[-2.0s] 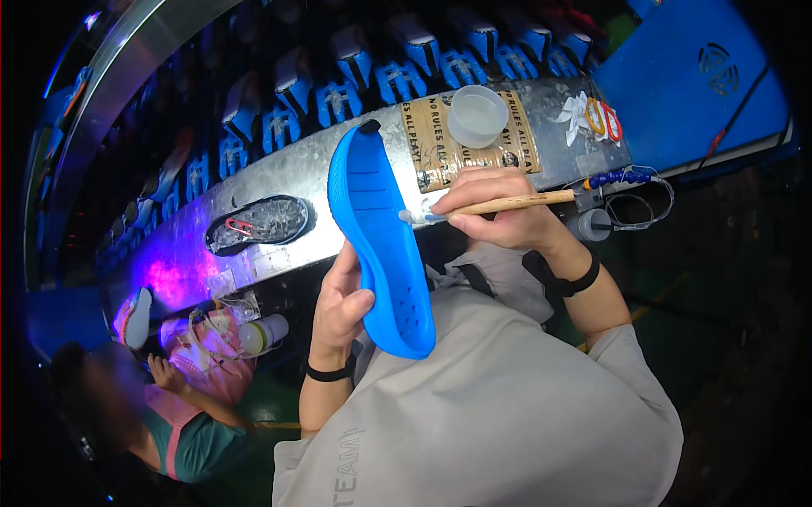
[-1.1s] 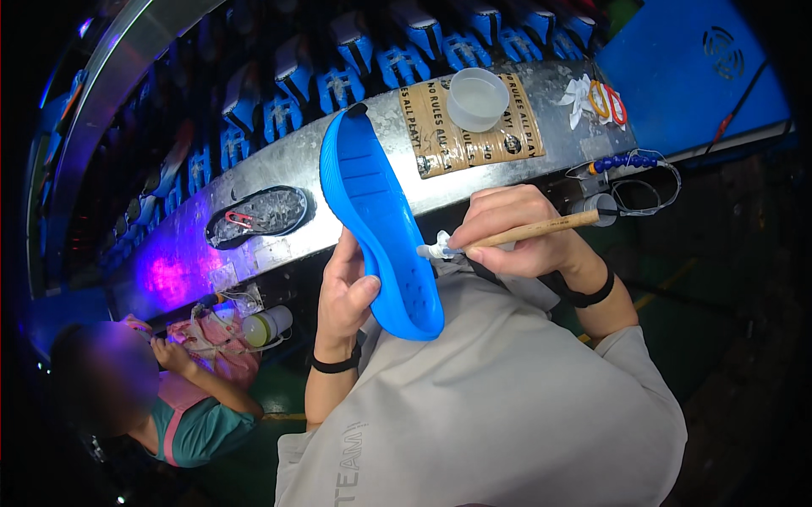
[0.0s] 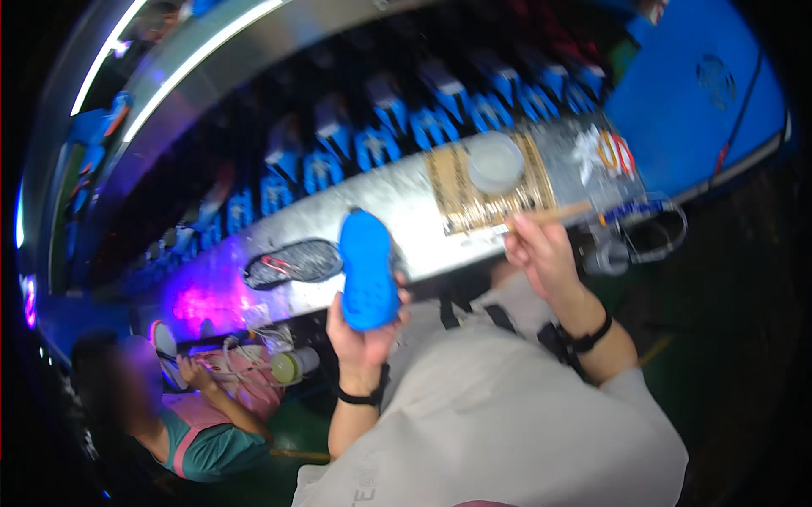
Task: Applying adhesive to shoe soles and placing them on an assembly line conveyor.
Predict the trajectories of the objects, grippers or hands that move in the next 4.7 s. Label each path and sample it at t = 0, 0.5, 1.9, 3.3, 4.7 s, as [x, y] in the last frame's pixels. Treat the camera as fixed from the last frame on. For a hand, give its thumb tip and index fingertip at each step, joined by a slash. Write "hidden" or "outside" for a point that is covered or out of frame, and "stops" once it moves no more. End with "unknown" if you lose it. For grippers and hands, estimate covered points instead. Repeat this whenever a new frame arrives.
wooden-handled glue brush: [530, 221] [539, 226] [556, 146] [479, 232] [508, 286]
blue shoe sole: [368, 270] outside hidden hidden hidden
blue shoe sole: hidden hidden [137, 139] [396, 261] [383, 250]
left hand: [334, 289]/[380, 264] [186, 23]/outside [144, 179]/[155, 171] [409, 340]/[411, 274] [418, 341]/[399, 264]
right hand: [520, 217]/[506, 224] [523, 222]/[512, 213] [526, 149]/[527, 148] [451, 238]/[443, 228] [475, 293]/[469, 285]

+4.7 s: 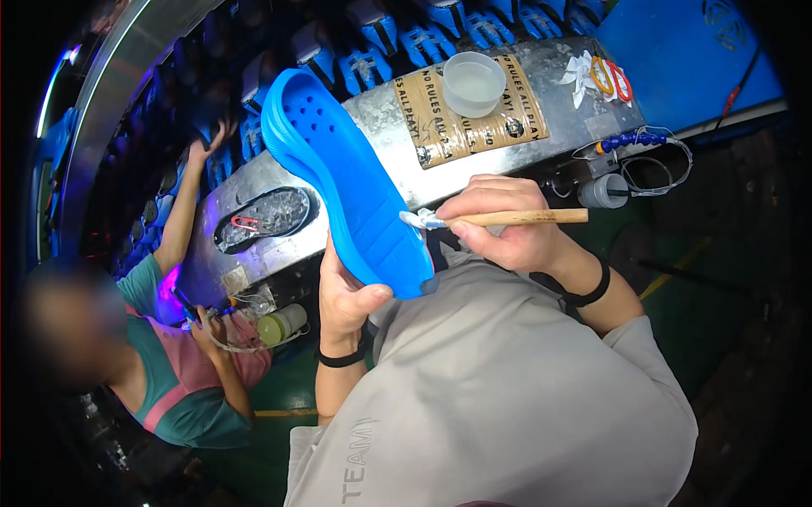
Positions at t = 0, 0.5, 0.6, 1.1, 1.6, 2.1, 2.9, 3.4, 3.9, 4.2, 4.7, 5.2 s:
wooden-handled glue brush: [497, 218] [513, 205] [501, 212] [531, 171] [526, 178] [521, 162] [535, 83] [536, 87] [495, 143] [503, 135] [504, 170] [509, 179]
blue shoe sole: [348, 185] [342, 181] [346, 176] [251, 32] outside stops
blue shoe sole: hidden hidden hidden hidden [49, 146] hidden [384, 238] [382, 212] [399, 218] [403, 222] [387, 206] [379, 199]
left hand: [393, 290]/[370, 200] [392, 287]/[363, 202] [390, 284]/[365, 203] [95, 170]/[182, 53] [61, 129]/[62, 140] [47, 172]/[46, 189] [350, 247]/[392, 201] [372, 246]/[376, 194] [386, 258]/[400, 198] [386, 260]/[403, 201] [378, 254]/[384, 189] [376, 254]/[376, 183]
right hand: [458, 227]/[451, 218] [477, 220]/[465, 212] [471, 225]/[460, 220] [518, 167]/[503, 163] [508, 179]/[498, 172] [507, 162]/[497, 156] [509, 82]/[509, 81] [505, 89]/[503, 84] [467, 154]/[457, 143] [473, 144]/[463, 137] [473, 182]/[463, 173] [477, 194]/[466, 183]

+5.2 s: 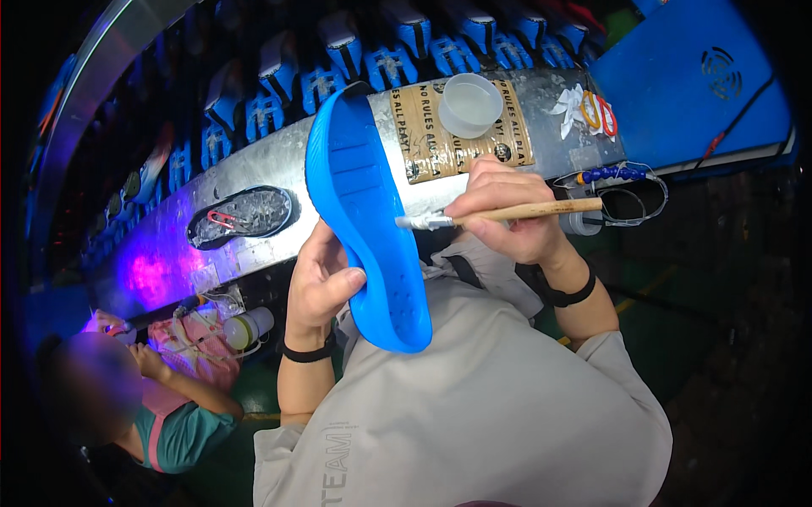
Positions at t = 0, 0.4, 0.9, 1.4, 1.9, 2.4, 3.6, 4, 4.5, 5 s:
wooden-handled glue brush: [501, 213] [509, 237] [541, 205] [533, 197] [529, 171] [519, 99] [474, 177] [460, 162] [468, 206] [474, 220]
blue shoe sole: [367, 218] [365, 216] outside hidden hidden hidden hidden hidden hidden hidden
blue shoe sole: hidden hidden hidden hidden hidden hidden [328, 187] [354, 189] [344, 181] [335, 171]
right hand: [468, 224]/[459, 213] [479, 250]/[471, 243] [525, 213]/[506, 204] [519, 198]/[506, 194] [509, 172]/[497, 165] [498, 102]/[498, 105] [448, 183]/[437, 170] [429, 166]/[420, 150] [439, 207]/[431, 201] [442, 221]/[434, 213]

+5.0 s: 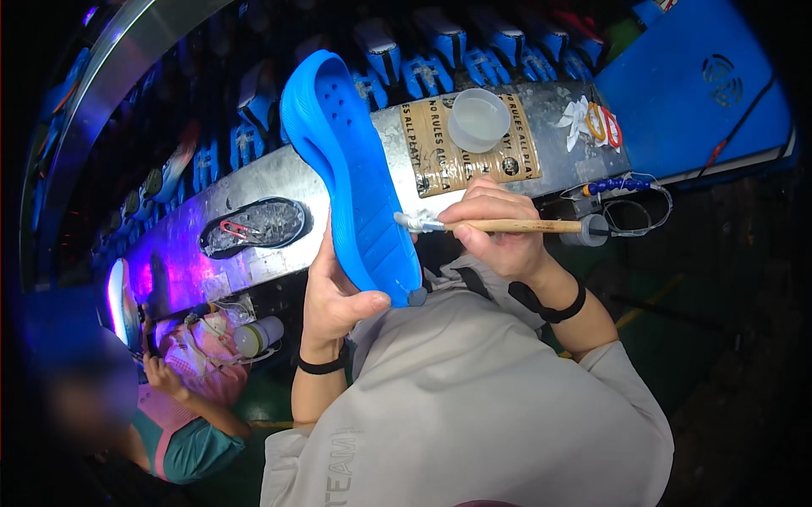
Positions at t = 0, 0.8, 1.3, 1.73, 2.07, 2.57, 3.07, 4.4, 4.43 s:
wooden-handled glue brush: [490, 224] [501, 231] [532, 194] [525, 198] [521, 201] [518, 185] [516, 180] [524, 104] [517, 105]
blue shoe sole: [353, 180] [344, 174] [388, 170] outside outside outside outside hidden hidden
left hand: [393, 299]/[365, 199] [397, 297]/[363, 199] [310, 256]/[368, 184] unknown
right hand: [460, 226]/[452, 218] [468, 239]/[460, 236] [520, 194]/[507, 190] [515, 196]/[502, 194] [508, 199]/[496, 197] [494, 186]/[483, 188] [495, 183]/[486, 183] [505, 108]/[506, 109] [502, 109]/[503, 111]

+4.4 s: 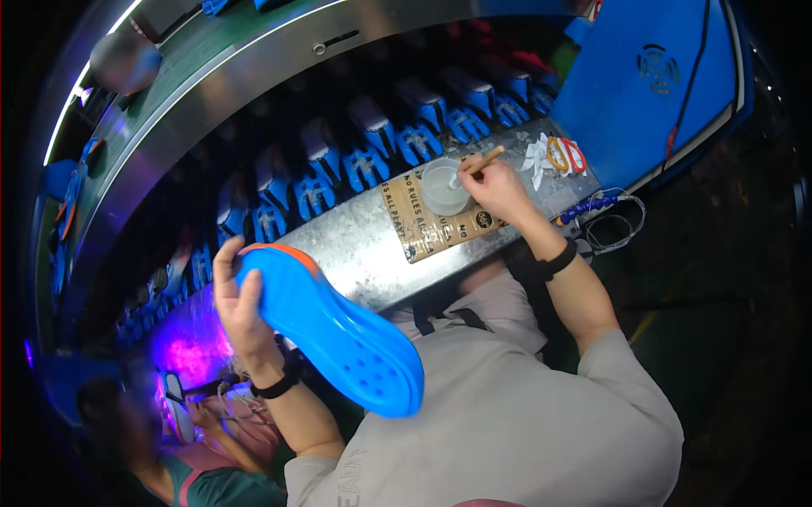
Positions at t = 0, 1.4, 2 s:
wooden-handled glue brush: [477, 166] [436, 244] [448, 241]
blue shoe sole: [330, 330] [369, 295] [371, 294]
left hand: [256, 278]/[236, 240] [363, 325]/[367, 281] [363, 328]/[370, 281]
right hand: [464, 174]/[467, 174] [413, 251]/[406, 244] [424, 253]/[416, 246]

